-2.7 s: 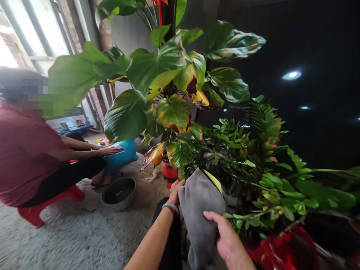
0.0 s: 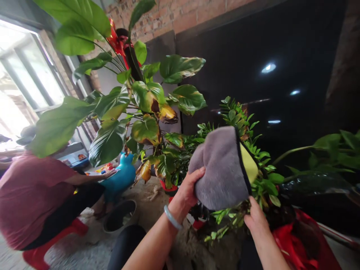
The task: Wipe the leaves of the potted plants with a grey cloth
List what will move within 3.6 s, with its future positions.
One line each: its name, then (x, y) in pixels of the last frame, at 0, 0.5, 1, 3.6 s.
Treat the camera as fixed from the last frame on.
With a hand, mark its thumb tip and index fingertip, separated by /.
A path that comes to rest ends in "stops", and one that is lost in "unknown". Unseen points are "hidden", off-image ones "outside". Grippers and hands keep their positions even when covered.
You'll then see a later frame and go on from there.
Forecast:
grey cloth with yellow underside: (222, 169) (218, 168) (201, 172) (195, 166)
left hand: (207, 170)/(206, 168) (206, 167)/(206, 164) (196, 174)/(196, 169) (194, 170)/(191, 168)

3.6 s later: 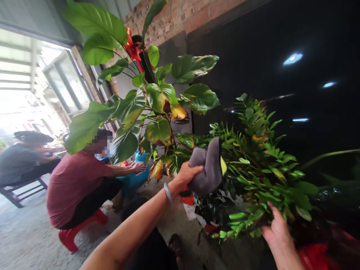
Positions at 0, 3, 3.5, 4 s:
grey cloth with yellow underside: (207, 168) (198, 160) (177, 159) (177, 159)
left hand: (206, 172)/(203, 169) (191, 165)/(192, 162) (173, 164)/(172, 163) (173, 163)/(174, 163)

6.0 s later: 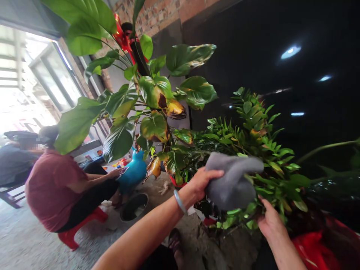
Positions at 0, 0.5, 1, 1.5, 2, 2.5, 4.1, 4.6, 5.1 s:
grey cloth with yellow underside: (231, 181) (259, 189) (243, 228) (216, 198) (201, 195) (181, 178) (189, 190) (217, 198) (229, 204)
left hand: (225, 177)/(225, 173) (245, 180)/(247, 176) (230, 208)/(232, 204) (206, 187)/(206, 185) (190, 186)/(192, 184) (173, 172)/(174, 171) (182, 182)/(185, 182) (209, 189)/(210, 183) (226, 194)/(225, 190)

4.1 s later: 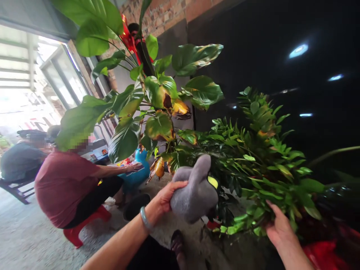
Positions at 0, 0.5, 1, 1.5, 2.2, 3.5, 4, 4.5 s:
grey cloth with yellow underside: (195, 192) (224, 201) (238, 208) (228, 206) (199, 163) (185, 196) (172, 185) (177, 162)
left hand: (188, 183)/(190, 183) (216, 191)/(216, 185) (234, 198)/(233, 193) (222, 197)/(223, 193) (196, 162)/(194, 161) (179, 184)/(182, 184) (169, 181)/(170, 178) (173, 166)/(172, 165)

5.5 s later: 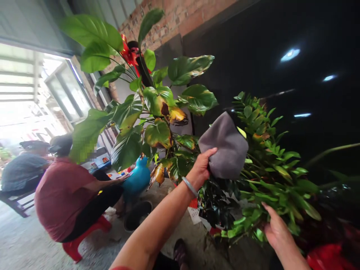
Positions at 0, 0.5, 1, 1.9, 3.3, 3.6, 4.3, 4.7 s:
grey cloth with yellow underside: (224, 148) (237, 156) (217, 169) (195, 214) (194, 156) (220, 220) (226, 219) (203, 207)
left hand: (217, 153)/(217, 153) (227, 156)/(225, 156) (208, 167)/(208, 167) (189, 195)/(192, 194) (189, 162)/(191, 163) (213, 197)/(215, 200) (221, 213)/(217, 211) (202, 211)/(195, 206)
right hand: (258, 203)/(261, 202) (259, 203)/(262, 202) (261, 205)/(265, 203) (264, 209)/(268, 205) (259, 205)/(261, 204) (260, 209)/(263, 209) (256, 202)/(254, 210) (245, 235)/(238, 245)

